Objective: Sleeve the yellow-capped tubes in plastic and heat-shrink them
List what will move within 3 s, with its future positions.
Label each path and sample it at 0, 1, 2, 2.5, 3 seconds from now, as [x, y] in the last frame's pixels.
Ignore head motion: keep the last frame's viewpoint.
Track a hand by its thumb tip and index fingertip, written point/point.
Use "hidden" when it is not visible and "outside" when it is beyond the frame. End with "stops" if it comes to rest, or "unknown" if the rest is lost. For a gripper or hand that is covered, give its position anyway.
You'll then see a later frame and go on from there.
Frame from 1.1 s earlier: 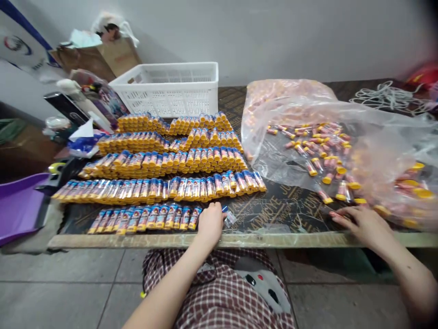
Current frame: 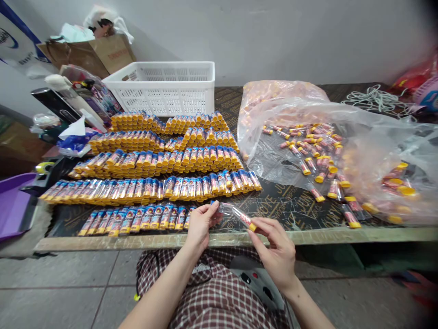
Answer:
yellow-capped tube: [243, 218] [238, 237] hidden hidden [210, 214]
printed plastic shrink sleeve: [225, 211] [237, 231] hidden hidden [211, 212]
left hand: [220, 202]/[219, 210] [246, 233]/[244, 229] unknown
right hand: [253, 234]/[250, 223] [246, 252]/[244, 214] [344, 207]/[345, 204] [373, 217]/[374, 207] [399, 210]/[397, 196]

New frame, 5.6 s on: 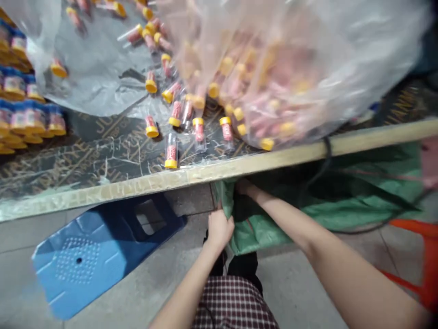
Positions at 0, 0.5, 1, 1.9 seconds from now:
small plastic bag of tubes: [287, 69] [287, 69] [287, 69] [295, 55]

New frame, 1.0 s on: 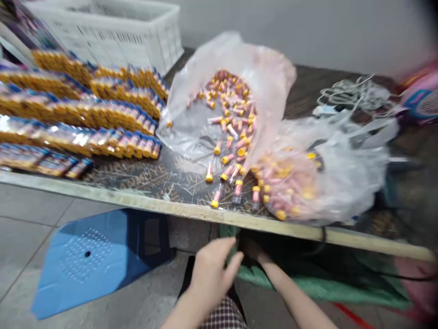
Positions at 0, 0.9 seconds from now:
left hand: [235, 251]/[233, 236] [260, 171]/[239, 153]

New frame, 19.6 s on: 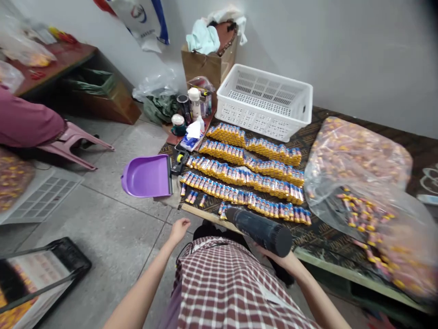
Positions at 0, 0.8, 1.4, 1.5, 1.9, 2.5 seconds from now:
black heat gun: [261, 230] [298, 249] [260, 227] [250, 222] [246, 222] [316, 261]
left hand: [190, 224]/[192, 223] [234, 217]/[226, 208] [206, 205]/[205, 199] [200, 209]/[200, 206] [188, 222]/[190, 220] [229, 215]/[226, 213]
right hand: [258, 247]/[258, 248] [290, 263]/[288, 266] unknown

